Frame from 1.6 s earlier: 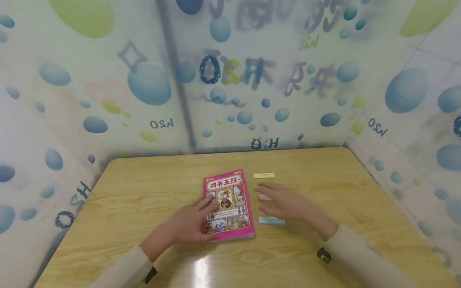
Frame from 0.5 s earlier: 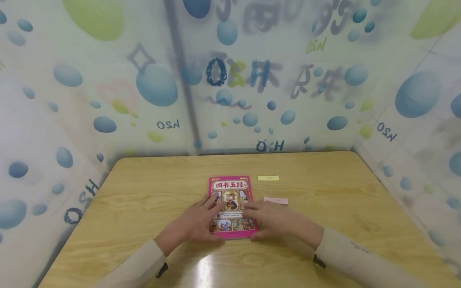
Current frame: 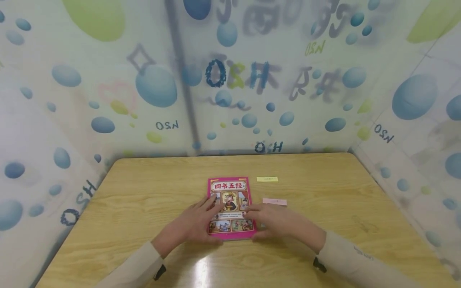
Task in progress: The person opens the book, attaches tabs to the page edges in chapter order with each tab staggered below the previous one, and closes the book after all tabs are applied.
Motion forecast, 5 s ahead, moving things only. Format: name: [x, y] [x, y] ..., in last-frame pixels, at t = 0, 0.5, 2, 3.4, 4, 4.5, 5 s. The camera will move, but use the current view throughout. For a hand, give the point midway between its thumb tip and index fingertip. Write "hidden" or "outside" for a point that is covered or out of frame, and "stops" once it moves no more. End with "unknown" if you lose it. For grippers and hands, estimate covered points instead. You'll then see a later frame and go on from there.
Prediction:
pink paperback book: [230, 208] [231, 207] [229, 205] [220, 204] [210, 207] [217, 203] [217, 202]
left hand: [220, 221] [215, 221] [211, 205] [193, 214] [189, 218] [211, 215] [214, 215]
right hand: [243, 228] [243, 204] [232, 178] [235, 226] [237, 228] [243, 221] [246, 222]

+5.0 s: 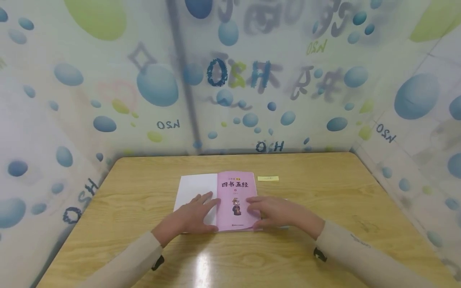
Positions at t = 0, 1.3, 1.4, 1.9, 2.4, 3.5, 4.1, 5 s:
left hand: [215, 214] [217, 214] [216, 214] [224, 210] [241, 207] [233, 190] [223, 189] [199, 207]
right hand: [247, 221] [248, 205] [248, 206] [250, 204] [251, 204] [253, 197] [247, 218] [245, 220]

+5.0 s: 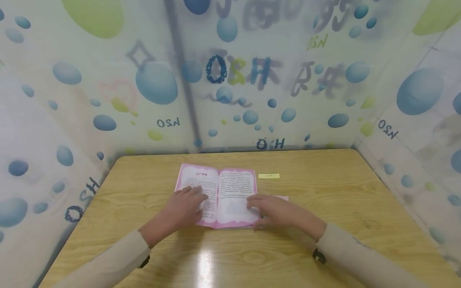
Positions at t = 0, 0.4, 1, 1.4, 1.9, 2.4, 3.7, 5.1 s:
left hand: [200, 205] [196, 213] [201, 211] [204, 212] [208, 204] [234, 209] [213, 189] [198, 213]
right hand: [246, 218] [249, 214] [250, 207] [249, 211] [249, 205] [248, 200] [253, 204] [249, 215]

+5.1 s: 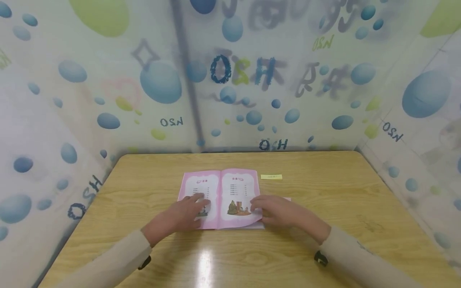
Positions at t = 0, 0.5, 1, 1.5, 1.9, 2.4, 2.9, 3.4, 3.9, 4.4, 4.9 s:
left hand: [200, 213] [209, 208] [225, 207] [236, 204] [229, 199] [210, 189] [197, 192] [202, 207] [206, 214] [209, 213] [217, 190]
right hand: [251, 216] [254, 207] [251, 199] [249, 198] [255, 195] [250, 213] [247, 218] [247, 221] [230, 220] [223, 220] unknown

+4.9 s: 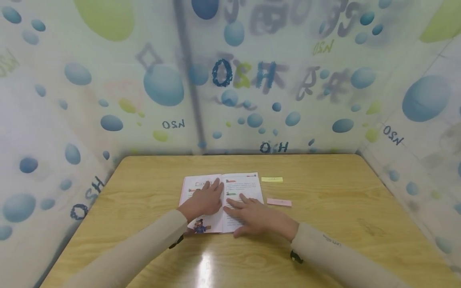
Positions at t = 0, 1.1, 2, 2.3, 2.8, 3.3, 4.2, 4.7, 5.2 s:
left hand: [218, 192] [219, 213] [213, 229] [216, 232] [220, 208] stops

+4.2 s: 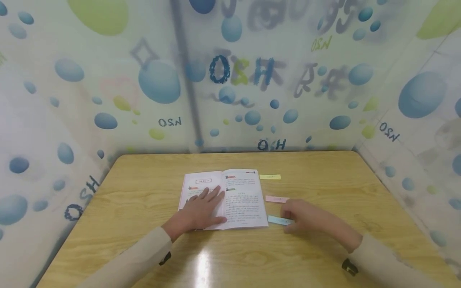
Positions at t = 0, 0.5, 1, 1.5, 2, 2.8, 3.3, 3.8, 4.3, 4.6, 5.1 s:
yellow sticky tab: [270, 177] [270, 177] [270, 177] [270, 177] [273, 179] [270, 186] [251, 188] [239, 194] [237, 198] stops
right hand: [280, 226] [280, 223] [277, 192] [268, 178] [273, 180] [270, 187] [252, 190] [242, 195] [240, 198] stops

